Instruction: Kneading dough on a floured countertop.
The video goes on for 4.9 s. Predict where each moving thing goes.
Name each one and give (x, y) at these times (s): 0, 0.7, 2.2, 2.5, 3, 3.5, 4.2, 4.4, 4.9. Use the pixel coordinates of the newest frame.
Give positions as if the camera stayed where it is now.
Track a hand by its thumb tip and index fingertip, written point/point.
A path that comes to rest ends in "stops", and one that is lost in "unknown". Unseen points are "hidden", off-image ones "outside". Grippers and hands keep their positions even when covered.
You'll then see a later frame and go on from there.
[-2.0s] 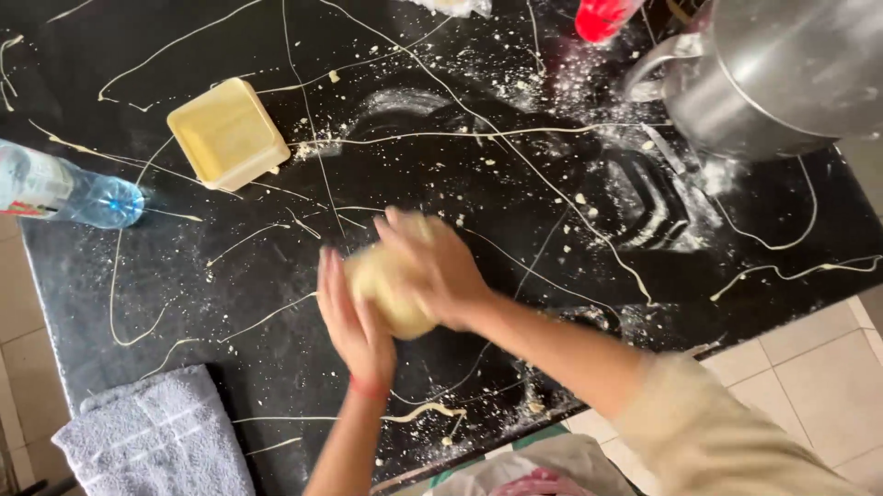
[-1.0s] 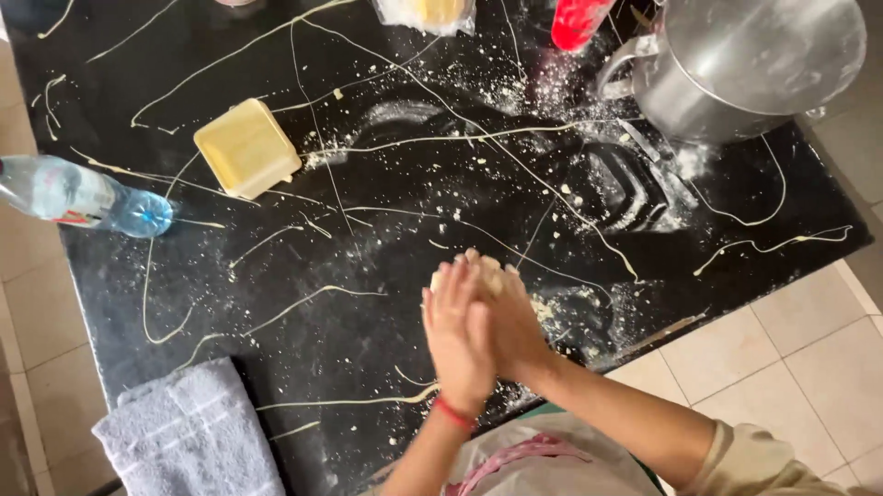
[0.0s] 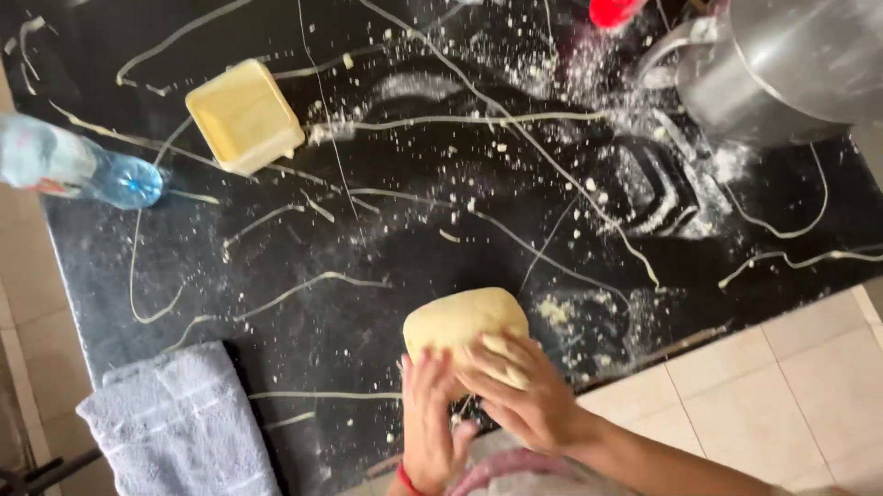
pale yellow dough ball: (465, 335) (438, 209) (461, 304) (453, 339) (441, 219) (464, 320) (463, 261) (459, 317) (451, 346)
left hand: (474, 418)/(450, 365) (416, 171)/(413, 162) (415, 245)/(429, 202) (454, 365)/(435, 310) (432, 140)/(390, 113) (467, 368)/(451, 320) (431, 225)/(416, 197) (449, 354)/(433, 319) (382, 364)/(393, 320)
right hand: (486, 399)/(466, 368) (413, 143)/(418, 137) (441, 213)/(416, 188) (460, 321)/(443, 289) (438, 150)/(441, 117) (495, 322)/(476, 303) (428, 202)/(437, 175) (463, 337)/(457, 287) (480, 296)/(464, 289)

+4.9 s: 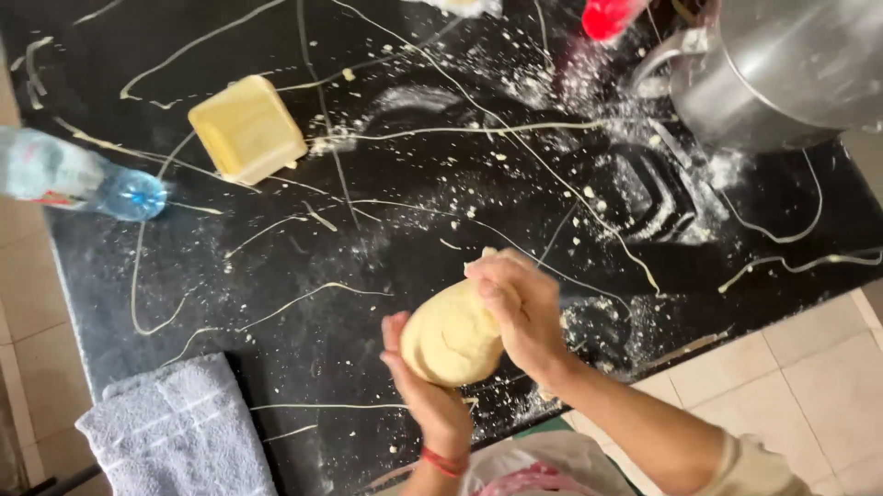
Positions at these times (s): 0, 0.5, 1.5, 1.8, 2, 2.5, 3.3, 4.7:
pale yellow dough ball: (458, 332) (447, 318) (475, 299) (490, 319) (470, 235) (469, 234) (466, 328) (453, 264)
left hand: (389, 349)/(401, 309) (416, 323)/(427, 297) (507, 343)/(470, 285) (512, 357)/(479, 315) (471, 214)/(440, 177) (483, 269)/(464, 227) (407, 308)/(421, 282) (431, 222)/(420, 197)
right hand: (488, 279)/(472, 274) (418, 336)/(408, 304) (485, 309)/(475, 264) (514, 324)/(499, 296) (480, 173)/(475, 161) (478, 236)/(468, 197) (470, 338)/(448, 289) (433, 226)/(426, 201)

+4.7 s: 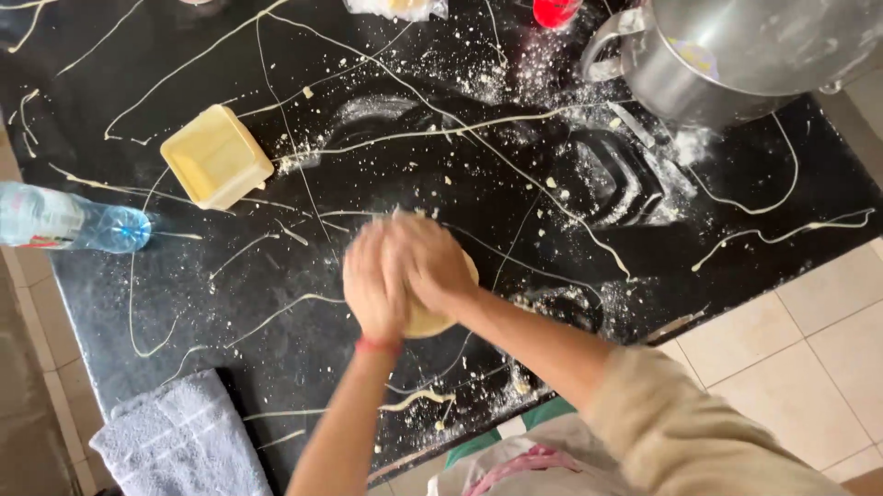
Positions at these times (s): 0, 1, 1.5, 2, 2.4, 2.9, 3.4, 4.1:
pale yellow dough ball: (421, 285) (407, 273) (382, 327) (386, 296) (443, 353) (426, 275) (427, 375) (418, 278)
left hand: (391, 247)/(380, 222) (377, 226)/(366, 197) (375, 333)/(351, 301) (328, 262)/(329, 242) (437, 351)/(418, 312) (401, 222)/(391, 201) (442, 419)/(425, 369) (389, 228)/(377, 211)
right hand: (397, 249)/(388, 224) (381, 213)/(378, 202) (371, 333)/(354, 303) (329, 251)/(341, 248) (422, 326)/(426, 313) (408, 198)/(408, 177) (447, 401)/(433, 362) (393, 203)/(404, 175)

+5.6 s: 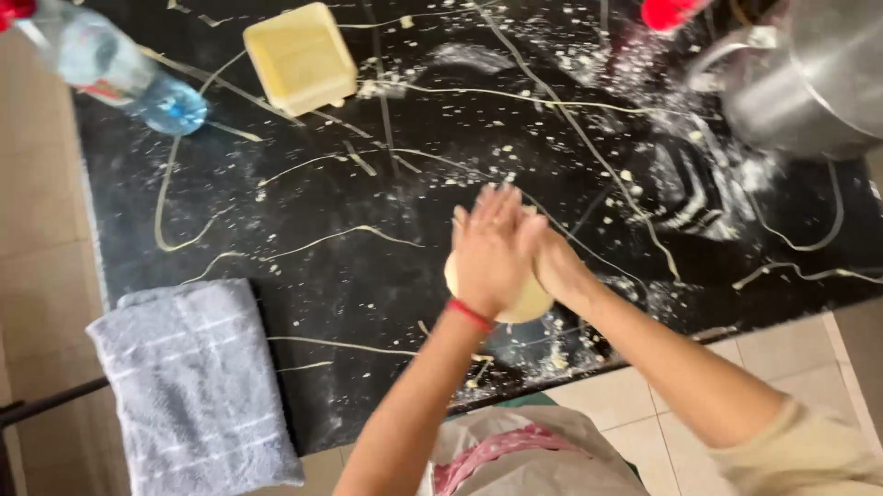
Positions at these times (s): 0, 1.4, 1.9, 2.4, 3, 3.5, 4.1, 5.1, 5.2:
pale yellow dough ball: (504, 276) (448, 209) (504, 310) (529, 288) (569, 272) (547, 205) (541, 260) (508, 297) (506, 303)
left hand: (527, 228)/(516, 211) (421, 148)/(401, 129) (545, 340)/(520, 280) (596, 292)/(617, 252) (563, 287)/(543, 234) (569, 159)/(553, 134) (536, 270)/(515, 225) (470, 271)/(458, 237) (458, 284)/(453, 247)
right hand: (521, 228)/(507, 214) (455, 164)/(469, 131) (546, 355)/(518, 291) (646, 320)/(624, 272) (592, 277)/(592, 236) (580, 188)/(582, 164) (557, 268)/(550, 228) (562, 288)/(544, 239) (558, 280)/(536, 236)

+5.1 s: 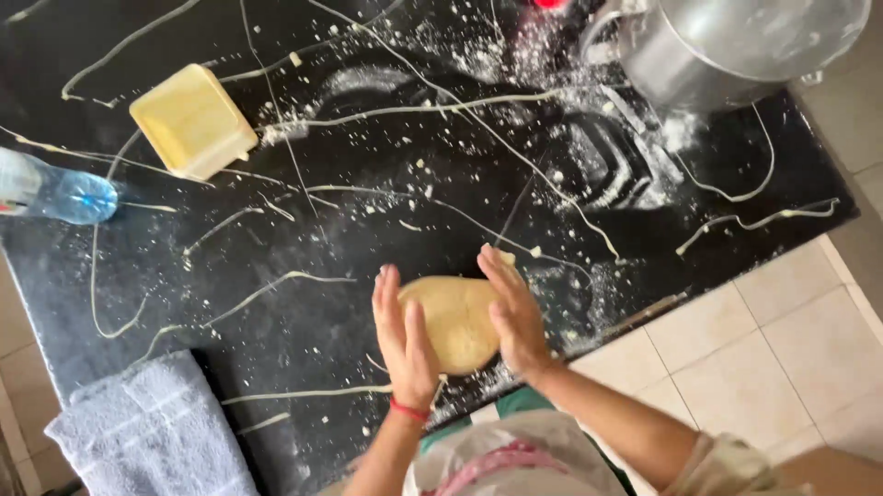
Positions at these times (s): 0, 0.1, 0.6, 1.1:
pale yellow dough ball: (453, 324) (452, 329) (453, 327) (405, 335)
left hand: (412, 305)/(400, 273) (402, 319)/(398, 283) (436, 327)/(401, 292) (375, 362)/(351, 318)
right hand: (497, 307)/(480, 260) (492, 300)/(471, 259) (494, 278)/(463, 262) (393, 369)/(379, 333)

